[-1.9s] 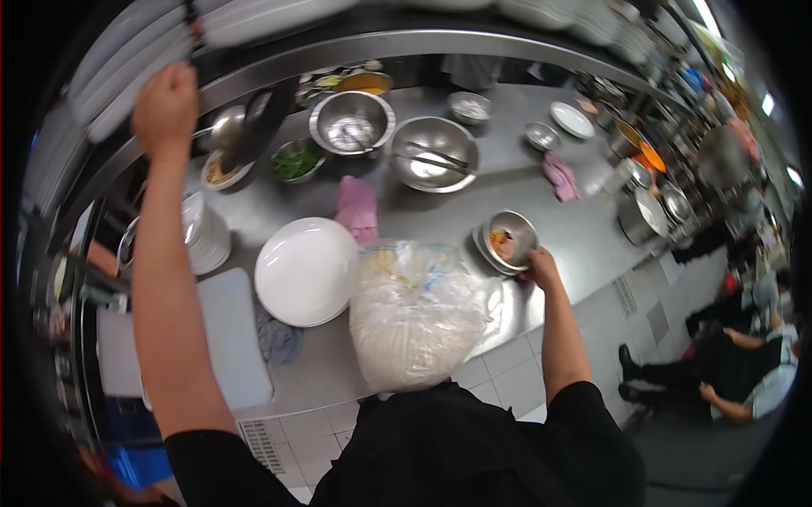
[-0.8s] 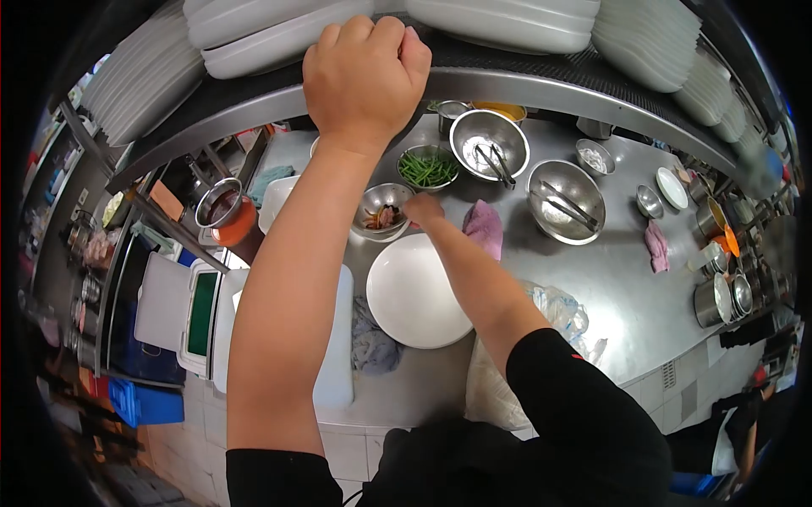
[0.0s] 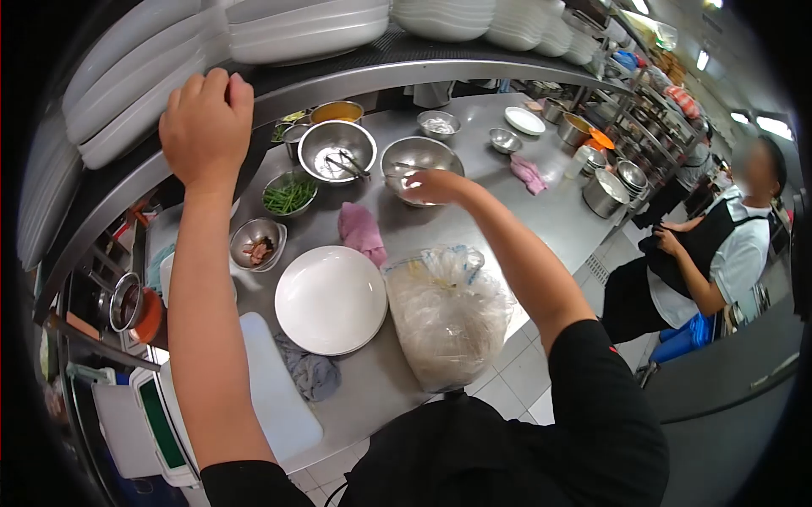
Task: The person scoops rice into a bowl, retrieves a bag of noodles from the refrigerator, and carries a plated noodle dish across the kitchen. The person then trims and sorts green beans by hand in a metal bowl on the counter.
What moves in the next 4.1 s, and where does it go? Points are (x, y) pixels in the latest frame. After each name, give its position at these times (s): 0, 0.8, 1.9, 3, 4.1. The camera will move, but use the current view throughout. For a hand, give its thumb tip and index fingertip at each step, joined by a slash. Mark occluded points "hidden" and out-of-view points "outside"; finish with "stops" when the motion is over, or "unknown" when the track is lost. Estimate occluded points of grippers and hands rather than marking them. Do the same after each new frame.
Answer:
left hand: (237, 76)/(225, 86) (377, 311)/(363, 304) (418, 374)/(399, 366) (412, 374)/(399, 367) (205, 224)/(215, 224)
right hand: (403, 194)/(407, 185) (501, 338)/(493, 334) (530, 309)/(528, 303) (503, 323)/(498, 320) (500, 388)/(500, 388)

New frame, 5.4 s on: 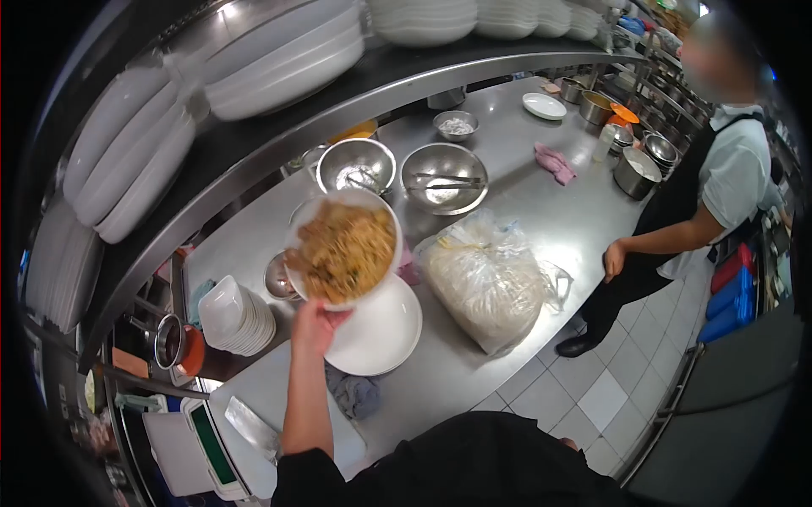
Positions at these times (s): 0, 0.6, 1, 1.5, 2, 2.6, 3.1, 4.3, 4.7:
white plate of fried noodles: (344, 248) (644, 376) (689, 381) (735, 338) (747, 294) (743, 241) (729, 203) (713, 164) (728, 187)
left hand: (322, 296)/(331, 285) (622, 398)/(621, 380) (675, 388)/(672, 381) (729, 328)/(726, 328) (744, 286)/(741, 285) (737, 231)/(735, 233) (725, 196)/(723, 198) (693, 173)/(690, 175) (721, 175)/(721, 179)
right hand: (552, 441)/(555, 440) (640, 434)/(633, 430) (698, 407)/(693, 397) (737, 362)/(735, 357) (749, 315)/(748, 312) (748, 255)/(746, 254) (735, 217)/(733, 215) (719, 172)/(717, 172) (729, 191)/(730, 195)

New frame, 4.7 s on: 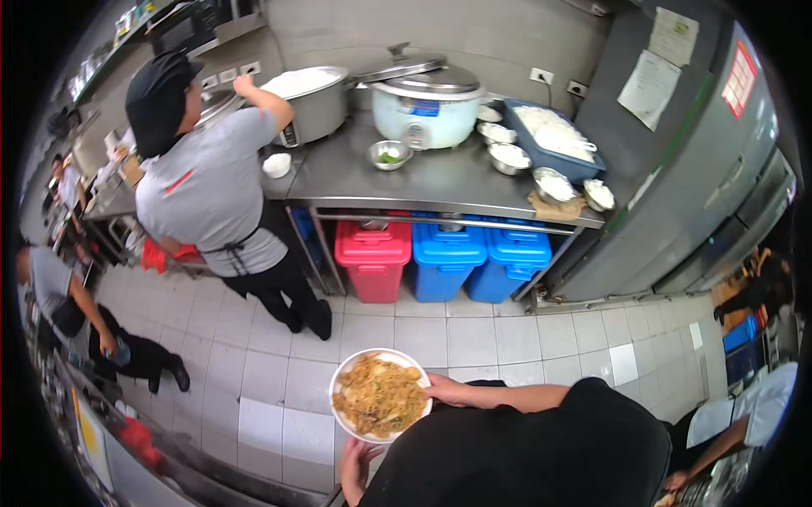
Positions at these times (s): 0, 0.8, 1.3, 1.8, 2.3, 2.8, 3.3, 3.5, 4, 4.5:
white plate of fried noodles: (381, 395) (528, 280) (475, 180) hidden hidden hidden hidden hidden hidden hidden
left hand: (362, 440)/(364, 430) (506, 297)/(504, 291) (469, 193)/(466, 194) (569, 280)/(564, 285) (651, 258)/(651, 258) (672, 278)/(670, 277) (700, 285)/(698, 284) (706, 297)/(703, 295) (725, 314)/(722, 315) (758, 347)/(756, 349)
right hand: (420, 394)/(406, 379) (558, 295)/(550, 290) (597, 345)/(594, 350) (595, 377)/(590, 384) (683, 355)/(680, 357) (672, 346)/(668, 347) (696, 350)/(694, 352) (724, 354)/(722, 355) (714, 369)/(713, 367) (748, 366)/(746, 368)

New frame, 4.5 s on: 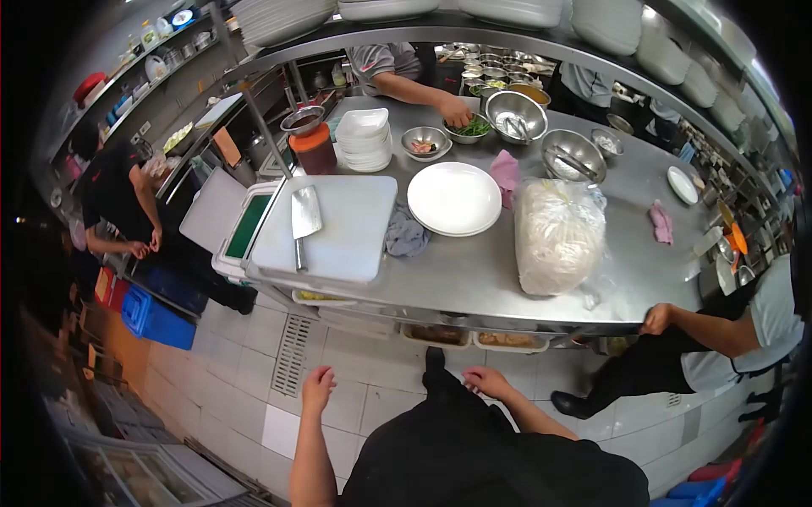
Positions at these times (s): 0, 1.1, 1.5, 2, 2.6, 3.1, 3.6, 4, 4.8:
metal bowl of green beans: (467, 128) (467, 128) (466, 126) (432, 136) (369, 211) stops
left hand: (330, 369)/(330, 367) (363, 203)/(355, 193) (362, 202)/(356, 192) (359, 203)/(353, 195) (307, 225)/(312, 225) (313, 233)/(317, 231) (309, 234)/(313, 233) (345, 204)/(346, 201) (344, 200)/(346, 200)
right hand: (467, 375)/(464, 375) (486, 125)/(486, 127) (475, 130)/(475, 134) (449, 143)/(448, 146) (398, 206)/(403, 212) (379, 218)/(382, 222) (373, 208)/(376, 210) (362, 206)/(365, 210) (378, 200)/(372, 196)

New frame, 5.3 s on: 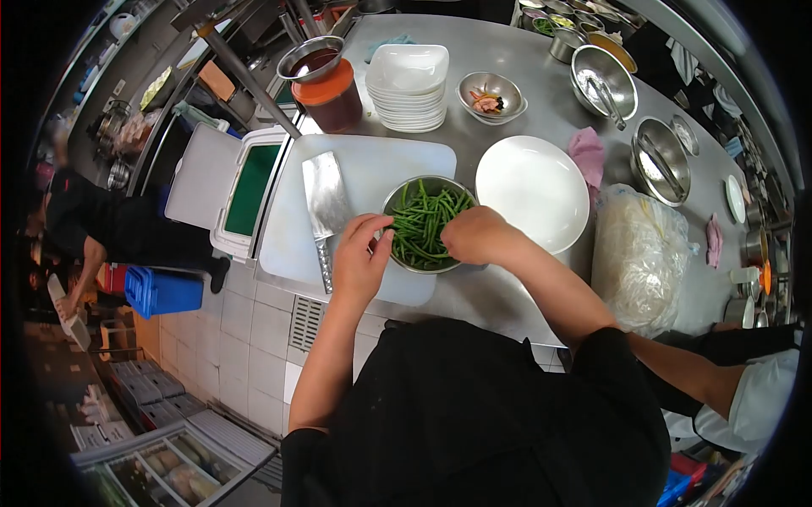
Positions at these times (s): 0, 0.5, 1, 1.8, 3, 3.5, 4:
left hand: (391, 233)/(390, 218) (363, 240)/(363, 231) (399, 246)/(392, 235) (377, 239)/(375, 239) (373, 236)/(374, 236) (384, 240)/(384, 238) (378, 234)/(376, 231)
right hand: (461, 243)/(461, 242) (461, 241)/(465, 241) (449, 228)/(449, 221) (430, 258)/(427, 252) (449, 250)/(440, 250) (443, 259)/(444, 264) (496, 216)/(489, 214)

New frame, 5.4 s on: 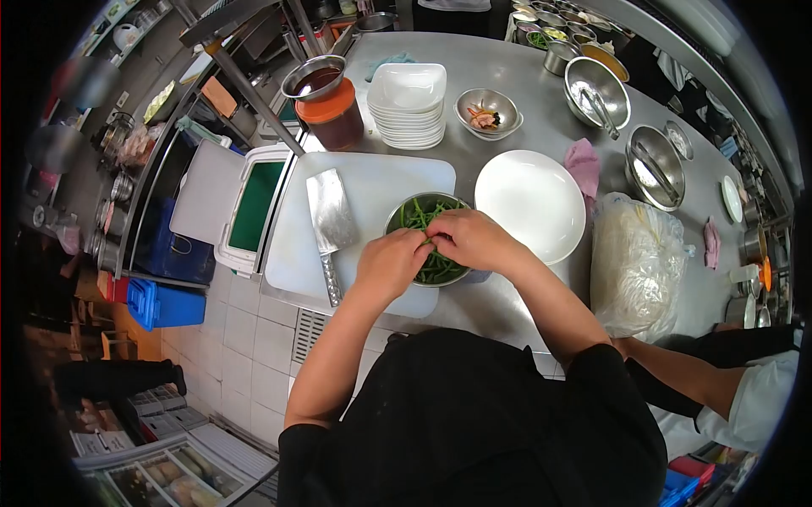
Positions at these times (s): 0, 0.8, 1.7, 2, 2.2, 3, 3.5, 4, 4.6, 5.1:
metal bowl of green beans: (431, 237) (431, 237) (431, 237) (429, 239) (422, 242) (428, 263) (426, 263) (425, 264) (424, 273) (420, 272)
left hand: (427, 244)/(421, 241) (377, 256)/(368, 239) (354, 280)/(362, 276) (378, 235)/(382, 229) (368, 254)/(367, 239) (382, 274)/(383, 260) (381, 275)/(381, 260) (381, 276)/(380, 263) (378, 286)/(377, 273) (377, 286)/(376, 272)
right hand: (434, 240)/(435, 233) (499, 166)/(486, 178) (492, 224)/(493, 219) (473, 248)/(477, 234) (471, 256)/(474, 233) (475, 263)/(471, 244) (474, 261)/(468, 244) (472, 260)/(468, 244) (471, 268)/(467, 250) (462, 241)/(461, 235)

